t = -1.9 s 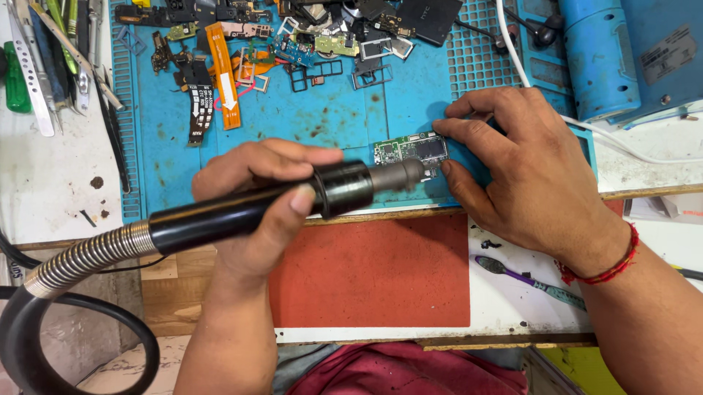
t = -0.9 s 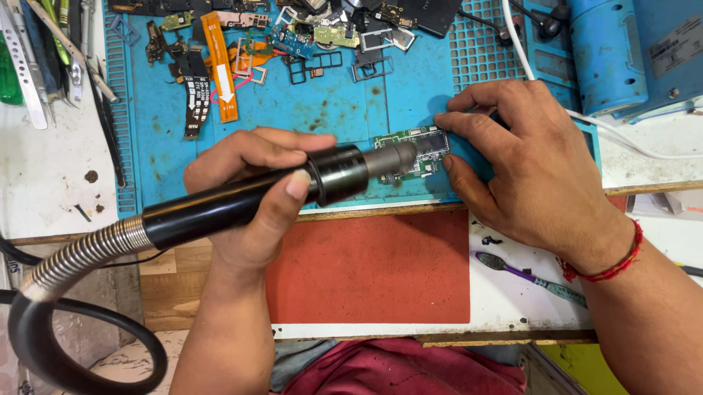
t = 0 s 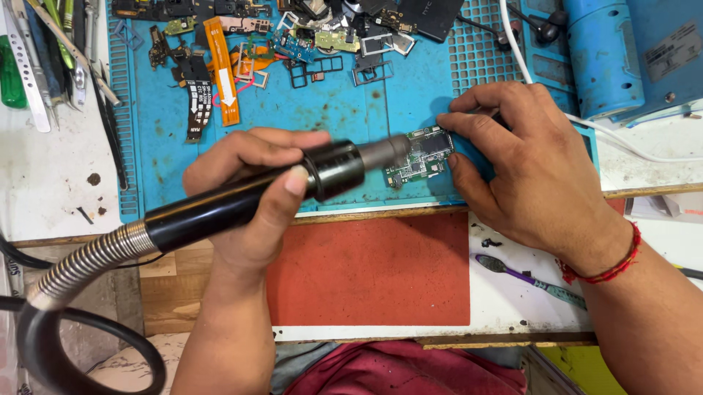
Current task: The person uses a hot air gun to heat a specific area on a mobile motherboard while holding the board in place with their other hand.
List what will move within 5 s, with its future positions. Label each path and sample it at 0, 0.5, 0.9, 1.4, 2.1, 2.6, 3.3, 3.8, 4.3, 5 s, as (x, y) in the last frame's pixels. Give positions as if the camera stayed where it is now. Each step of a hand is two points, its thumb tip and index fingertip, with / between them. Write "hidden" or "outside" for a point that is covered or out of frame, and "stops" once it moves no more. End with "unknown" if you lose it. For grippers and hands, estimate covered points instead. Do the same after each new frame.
left hand: (305, 176)/(298, 173) (307, 178)/(299, 174) (299, 174)/(293, 167) (287, 172)/(285, 164) (295, 173)/(292, 165) (294, 172)/(290, 163) (301, 176)/(296, 171) (297, 171)/(294, 169) (291, 169)/(287, 164) (308, 179)/(300, 171)

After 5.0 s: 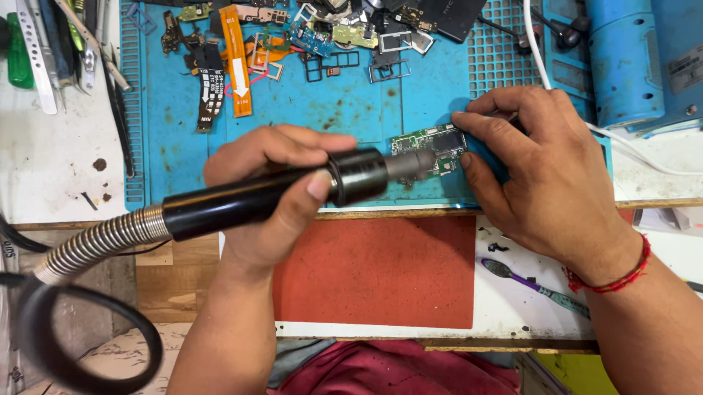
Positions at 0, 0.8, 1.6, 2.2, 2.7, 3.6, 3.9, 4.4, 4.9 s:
black hot air gun: (264, 199) (266, 202) (252, 189) (261, 202) (260, 203) (251, 190) (257, 195) (252, 194) (251, 193)
left hand: (322, 173)/(313, 165) (328, 170)/(318, 169) (308, 164)/(303, 158) (319, 175)/(309, 170) (320, 174)/(311, 172) (316, 168)/(308, 158) (322, 174)/(313, 172) (314, 170)/(306, 168) (310, 168)/(302, 167)

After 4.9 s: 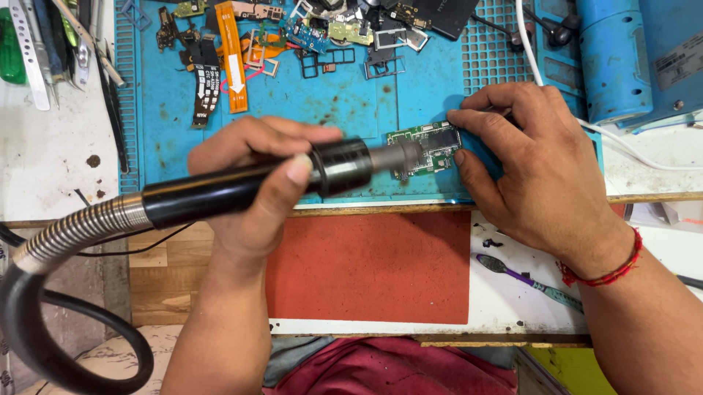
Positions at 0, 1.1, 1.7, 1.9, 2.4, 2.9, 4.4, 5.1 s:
black hot air gun: (247, 188) (256, 195) (239, 182) (248, 186) (249, 187) (262, 188) (251, 194) (248, 192)

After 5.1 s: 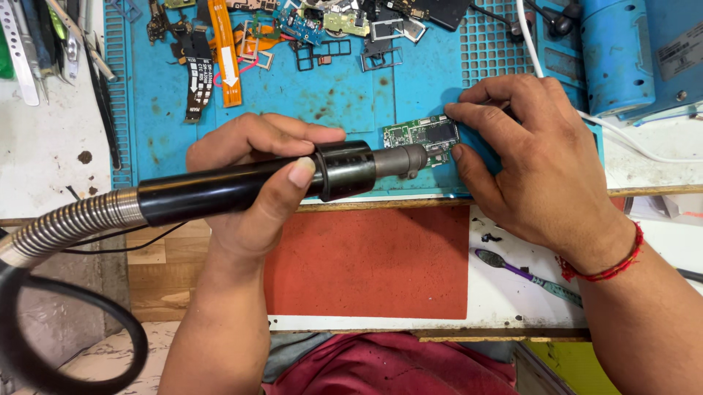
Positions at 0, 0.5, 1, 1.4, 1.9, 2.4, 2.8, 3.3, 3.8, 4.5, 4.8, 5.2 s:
black hot air gun: (246, 188) (250, 189) (248, 186) (257, 184) (256, 191) (259, 187) (261, 186) (268, 185) (252, 179) (245, 178) (253, 187) (245, 178)
left hand: (304, 152)/(297, 152) (311, 158)/(302, 161) (308, 156)/(302, 158) (310, 160)/(303, 156) (312, 159)/(305, 159) (317, 160)/(306, 155) (317, 159)/(309, 155) (329, 165)/(316, 159) (307, 153)/(301, 154) (304, 149)/(298, 146) (310, 154)/(302, 154) (303, 156)/(297, 148)

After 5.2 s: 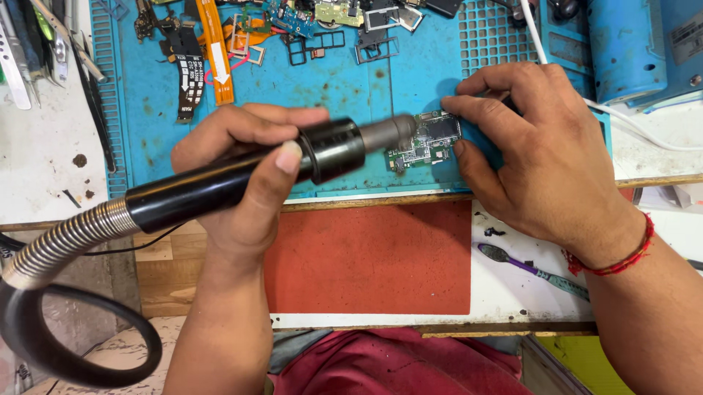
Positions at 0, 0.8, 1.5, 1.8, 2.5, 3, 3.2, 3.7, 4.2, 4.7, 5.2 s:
black hot air gun: (235, 180) (244, 190) (242, 186) (245, 185) (244, 181) (243, 185) (246, 187) (245, 187) (238, 185) (228, 180) (223, 176)
left hand: (294, 156)/(289, 146) (304, 157)/(295, 146) (306, 158)/(296, 147) (309, 162)/(299, 151) (304, 156)/(293, 143) (308, 157)/(298, 155) (308, 163)/(298, 156) (312, 161)/(301, 158) (301, 156)/(295, 156) (292, 144)/(287, 146) (290, 148)/(284, 145)

